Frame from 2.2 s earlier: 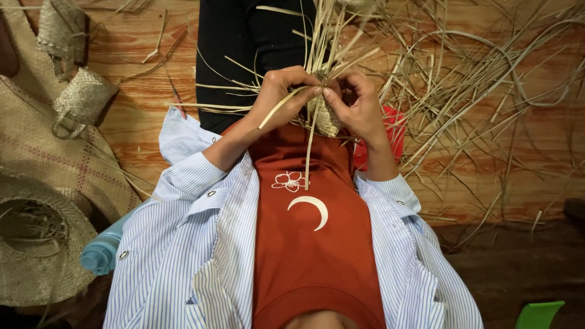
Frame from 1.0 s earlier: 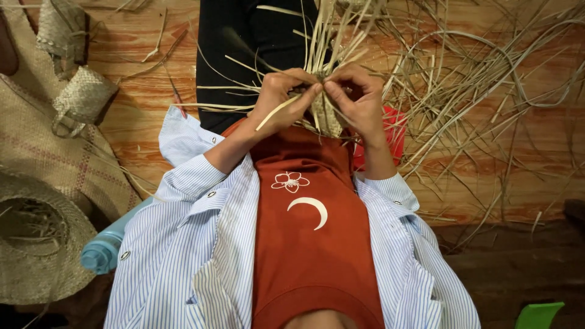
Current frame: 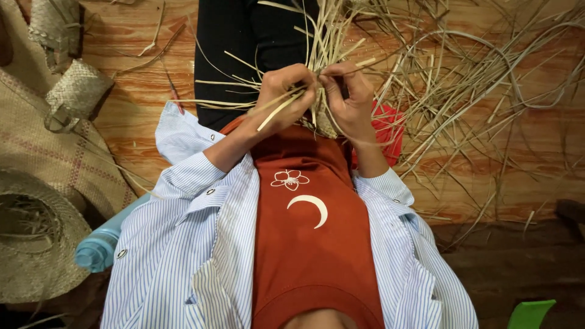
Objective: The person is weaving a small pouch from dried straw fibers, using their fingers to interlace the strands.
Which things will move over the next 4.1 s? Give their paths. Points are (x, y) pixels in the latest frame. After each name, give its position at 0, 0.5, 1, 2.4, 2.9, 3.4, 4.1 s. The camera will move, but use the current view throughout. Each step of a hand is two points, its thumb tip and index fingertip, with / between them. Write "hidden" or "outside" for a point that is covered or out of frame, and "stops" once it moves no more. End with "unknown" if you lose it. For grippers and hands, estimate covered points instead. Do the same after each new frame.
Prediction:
partly woven straw pouch: (323, 110) (321, 99) (325, 103) (324, 99) (326, 105) (326, 97) (319, 110)
left hand: (311, 89)/(313, 91) (313, 87)/(309, 89) (314, 90)/(313, 80) (317, 83)/(312, 62) (318, 91)/(316, 71) (322, 91)/(319, 69) (322, 95)/(326, 71)
right hand: (320, 75)/(321, 73) (319, 95)/(316, 93) (317, 105)/(326, 89) (333, 74)/(347, 65) (334, 87)/(337, 85) (316, 112)/(318, 106) (316, 97)/(324, 87)

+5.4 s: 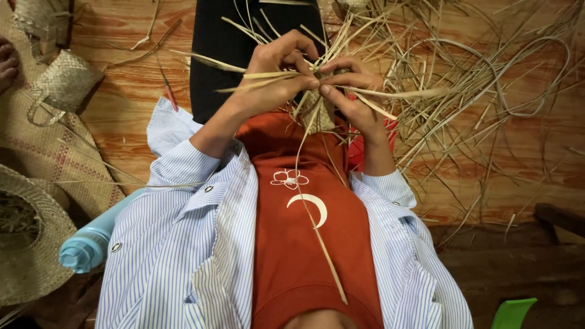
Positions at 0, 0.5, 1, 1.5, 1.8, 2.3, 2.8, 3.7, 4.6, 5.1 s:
partly woven straw pouch: (317, 107) (317, 107) (318, 93) (314, 91) (313, 90) (318, 87) (317, 85) (321, 98) (318, 104) (318, 109)
left hand: (311, 84)/(312, 58) (312, 81)/(315, 77) (308, 77)/(309, 76) (310, 72)/(305, 82) (311, 67)/(309, 75) (311, 76)/(313, 83) (313, 70)/(315, 73) (318, 83)/(318, 83) (319, 86)/(321, 79) (321, 84)/(315, 80)
right hand: (320, 89)/(321, 86) (319, 88)/(324, 73) (312, 111)/(321, 114) (313, 108)/(318, 116) (317, 104)/(317, 112) (296, 112)/(300, 108) (280, 120)/(293, 106) (335, 80)/(336, 73) (327, 84)/(330, 80) (319, 90)/(320, 86)

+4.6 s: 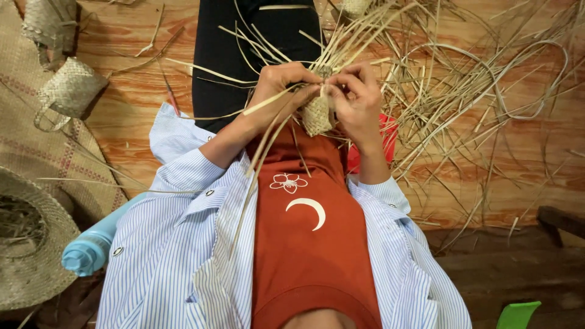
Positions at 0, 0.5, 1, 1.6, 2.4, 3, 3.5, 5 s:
left hand: (319, 91)/(321, 84) (320, 88)/(315, 85) (316, 78)/(317, 80) (309, 77)/(309, 81) (302, 76)/(294, 57) (305, 81)/(296, 61) (307, 81)/(301, 60) (301, 80)/(301, 80)
right hand: (327, 88)/(329, 84) (319, 94)/(320, 90) (319, 84)/(322, 77) (318, 70)/(333, 62) (306, 109)/(376, 77) (315, 91)/(333, 82) (320, 67)/(345, 46) (314, 86)/(318, 74)

